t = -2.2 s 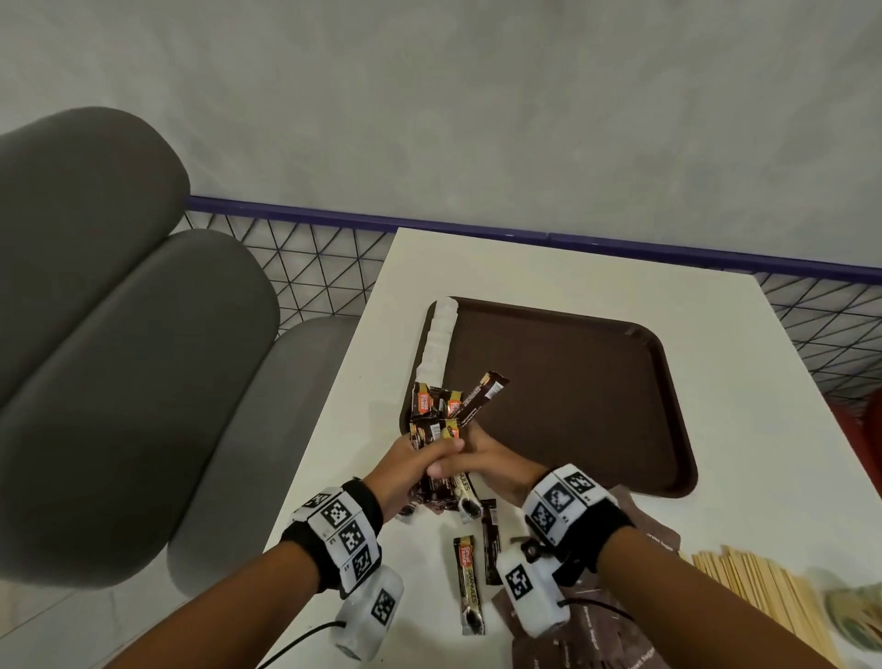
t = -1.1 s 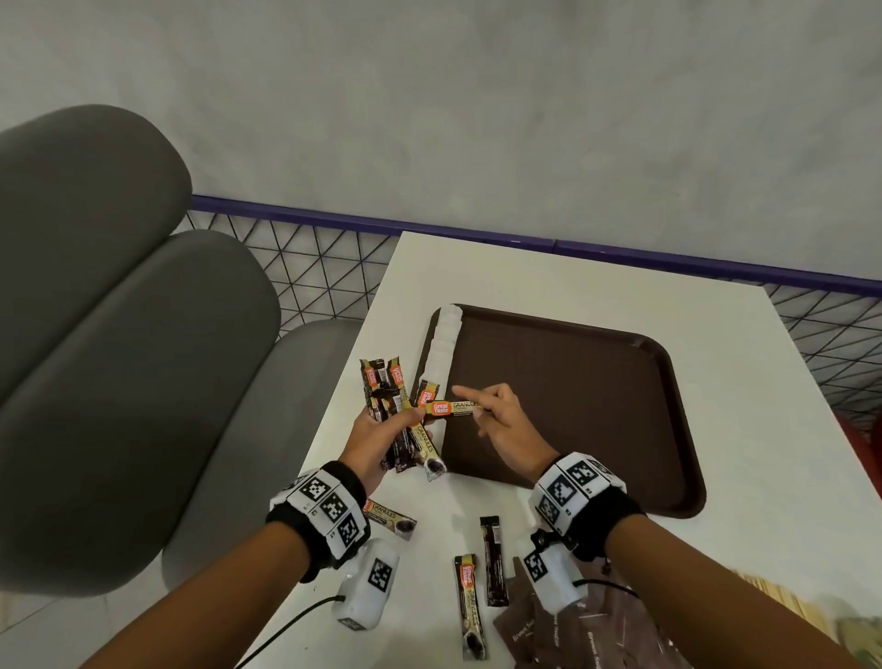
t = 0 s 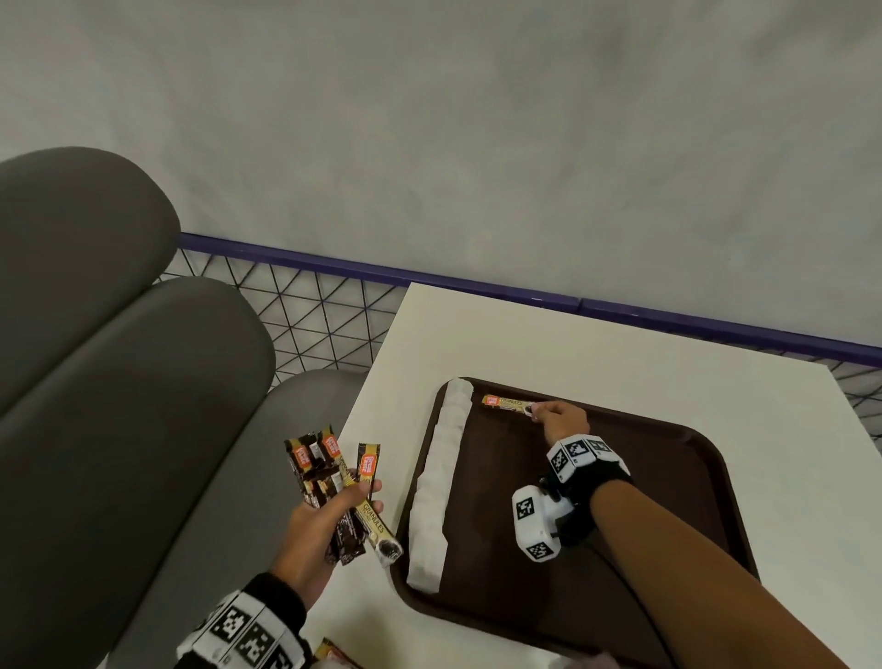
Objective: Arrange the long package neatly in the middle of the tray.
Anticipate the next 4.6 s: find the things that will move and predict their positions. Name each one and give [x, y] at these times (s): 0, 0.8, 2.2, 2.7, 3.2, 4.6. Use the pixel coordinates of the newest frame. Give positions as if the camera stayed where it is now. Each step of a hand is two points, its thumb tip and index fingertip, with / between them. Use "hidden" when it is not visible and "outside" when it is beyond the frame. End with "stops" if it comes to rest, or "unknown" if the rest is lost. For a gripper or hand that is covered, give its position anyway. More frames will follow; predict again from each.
bunch of coffee stick sachets: [332, 492] [355, 490] [350, 483] [339, 484] [333, 489] [328, 490]
gold and black coffee stick sachet: hidden hidden [428, 480] [509, 425] stops
left hand: [368, 485]/[370, 471] [388, 487]/[390, 469] [390, 480]/[383, 464] [383, 478]/[371, 463] [368, 481]/[365, 464] [375, 474]/[369, 465]
right hand: [537, 410]/[531, 411] [515, 408]/[515, 404] [464, 474]/[456, 466] [540, 428]/[536, 424] [526, 421]/[527, 424] [422, 468]/[417, 462]

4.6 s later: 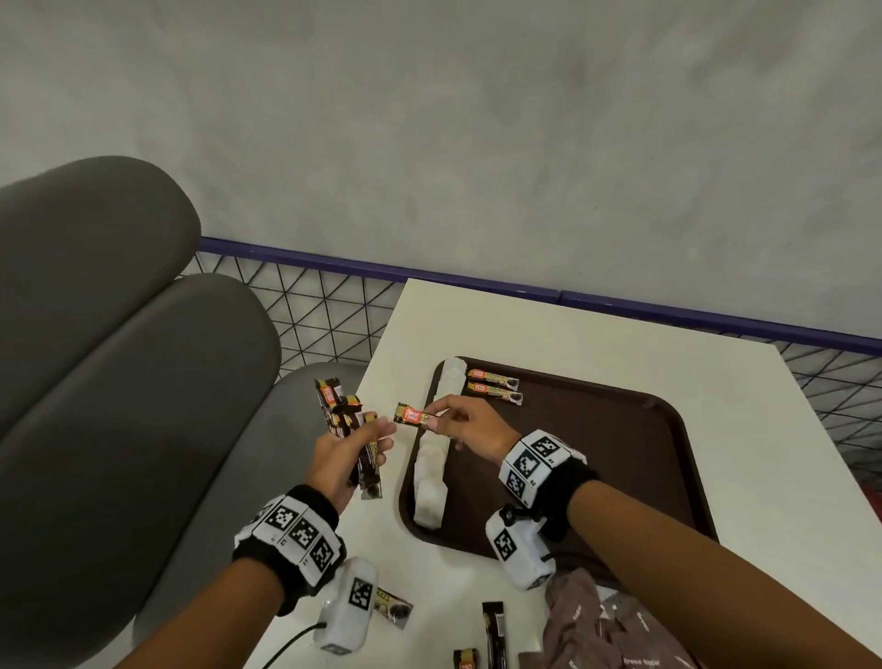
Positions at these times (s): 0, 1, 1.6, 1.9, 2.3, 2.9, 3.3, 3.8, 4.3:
bunch of coffee stick sachets: [349, 435] [352, 442] [347, 444] [354, 445] [359, 435] [348, 431] [367, 431] [353, 441] [355, 450]
gold and black coffee stick sachet: [419, 418] [499, 405] [486, 403] stops
gold and black coffee stick sachet: hidden hidden hidden hidden hidden [413, 430] [433, 433] [497, 417] [483, 416]
left hand: [387, 421]/[381, 416] [385, 422]/[375, 425] [379, 425]/[372, 425] [384, 425]/[381, 426] [388, 418]/[385, 416] [384, 421]/[376, 415] [403, 425]/[393, 416] [381, 434]/[382, 421] [385, 446]/[384, 433]
right hand: [426, 419]/[421, 416] [524, 409]/[523, 413] [511, 405]/[514, 404] [515, 399]/[522, 397] [394, 454]/[407, 457] [426, 437]/[425, 434] [462, 415]/[457, 417] [513, 428]/[513, 424] [504, 419]/[508, 427]

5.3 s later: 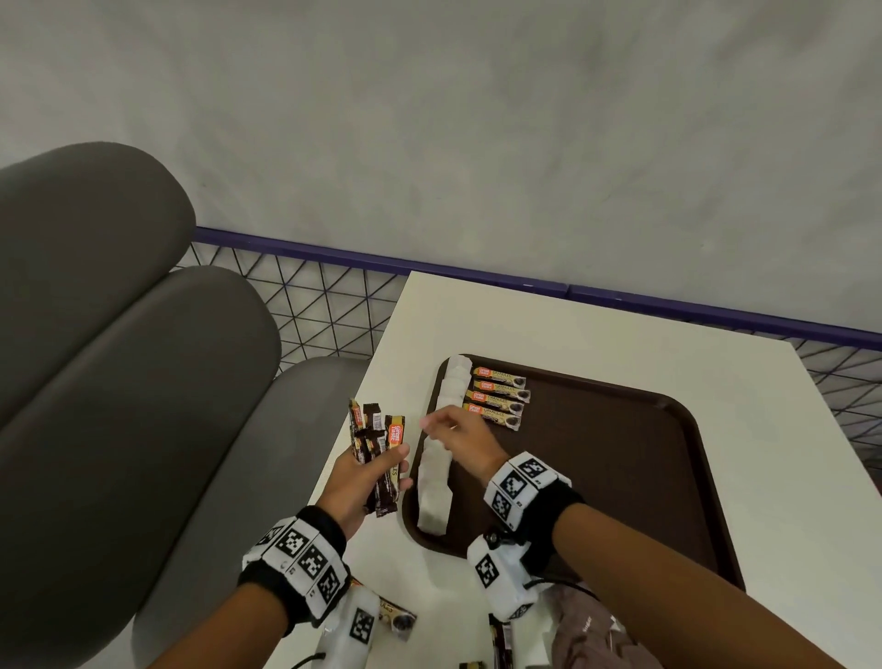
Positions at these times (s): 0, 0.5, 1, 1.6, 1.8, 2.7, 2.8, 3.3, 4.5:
bunch of coffee stick sachets: [376, 454] [359, 452] [370, 439] [368, 445] [361, 449] [361, 455] [362, 455] [374, 455] [350, 470]
gold and black coffee stick sachet: [394, 448] [441, 439] [436, 447] [496, 427] stops
gold and black coffee stick sachet: hidden hidden hidden hidden hidden hidden hidden [408, 450] [499, 444]
left hand: [407, 446]/[402, 433] [394, 444]/[384, 442] [404, 438]/[395, 429] [398, 439]/[394, 433] [388, 442]/[388, 430] [394, 442]/[388, 434] [394, 441]/[388, 433] [405, 438]/[402, 433] [377, 451]/[370, 464]
right hand: [421, 418]/[421, 421] [430, 412]/[425, 415] [441, 440]/[439, 436] [525, 429]/[521, 428] [521, 430]/[518, 429] [518, 427]/[524, 428] [521, 426]/[529, 427] [434, 448]/[432, 445] [523, 448]/[523, 456]

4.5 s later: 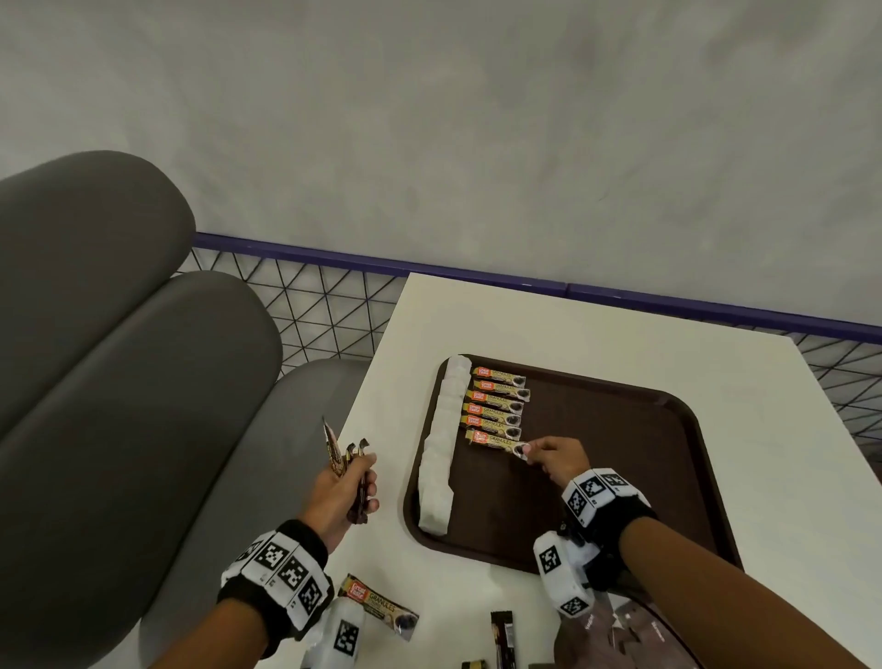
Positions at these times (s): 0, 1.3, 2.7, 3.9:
bunch of coffee stick sachets: [350, 470] [377, 452] [372, 445] [351, 462]
gold and black coffee stick sachet: hidden [404, 455] [435, 455] [486, 457]
left hand: [377, 452]/[371, 464] [396, 440]/[400, 440] [403, 441]/[403, 435] [366, 448]/[367, 442]
right hand: [523, 447]/[523, 454] [448, 431]/[439, 451] [464, 456]/[465, 452] [511, 456]/[513, 456]

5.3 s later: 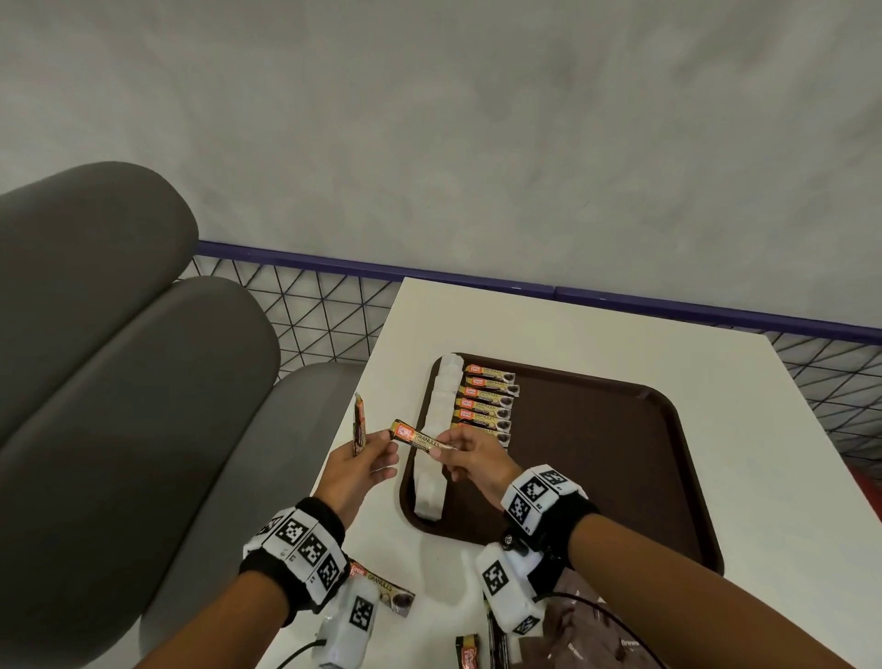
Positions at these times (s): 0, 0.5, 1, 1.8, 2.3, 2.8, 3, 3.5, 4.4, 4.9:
gold and black coffee stick sachet: [422, 441] [468, 449] [479, 463] [472, 466] stops
gold and black coffee stick sachet: [360, 425] [359, 429] [361, 437] [405, 445] [426, 453] [441, 443] [450, 451] [476, 448] [475, 487] [475, 487]
gold and black coffee stick sachet: [382, 588] [382, 588] [382, 588] [382, 588] [382, 588] [382, 588] [382, 588] [382, 588] [382, 588] [387, 621]
left hand: [386, 433]/[396, 435] [385, 430]/[386, 441] [354, 438]/[372, 446] [401, 459]/[394, 449] [414, 472]/[404, 457] [447, 464]/[439, 455] [436, 440]/[420, 422] [436, 454]/[435, 449] [361, 512]/[380, 505] [366, 590]/[388, 572]
right hand: [428, 453]/[436, 443] [488, 456]/[487, 448] [501, 468]/[505, 461] [456, 428]/[449, 443] [438, 445]/[438, 446] [446, 450]/[450, 445] [461, 455]/[461, 448] [505, 467]/[504, 463] [538, 476]/[526, 462] [507, 589]/[477, 575]

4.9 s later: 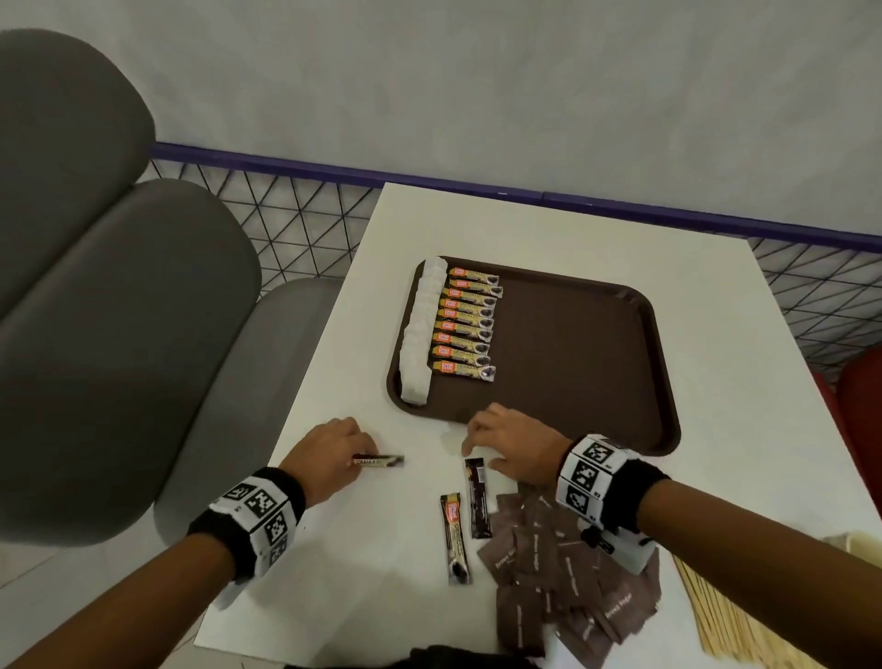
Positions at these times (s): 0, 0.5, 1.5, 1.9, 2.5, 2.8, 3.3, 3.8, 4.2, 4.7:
gold and black coffee stick sachet: [478, 498] [481, 470] [434, 410] [418, 391] [481, 371] [467, 390] [461, 381] stops
gold and black coffee stick sachet: [455, 538] [452, 537] [420, 374] [413, 350] [368, 342] [360, 349] [376, 359] [410, 362] [421, 370] [471, 389]
gold and black coffee stick sachet: [376, 461] [457, 513] [389, 384] [385, 369] [347, 352] [337, 354] [341, 356] [367, 354] [369, 359] [337, 351]
left hand: [359, 460]/[378, 447] [441, 527]/[464, 490] [414, 392]/[422, 390] [414, 376]/[409, 385] [376, 355]/[375, 362] [361, 358]/[366, 359] [370, 369]/[372, 358] [401, 373]/[396, 371] [405, 373]/[403, 373] [359, 359]/[349, 355]
right hand: [486, 455]/[459, 445] [491, 439]/[484, 441] [444, 406]/[442, 368] [427, 385]/[444, 355] [504, 383]/[497, 371] [492, 396]/[483, 387] [488, 385]/[495, 366] [441, 349]/[442, 339] [443, 360]/[440, 353] [497, 385]/[496, 383]

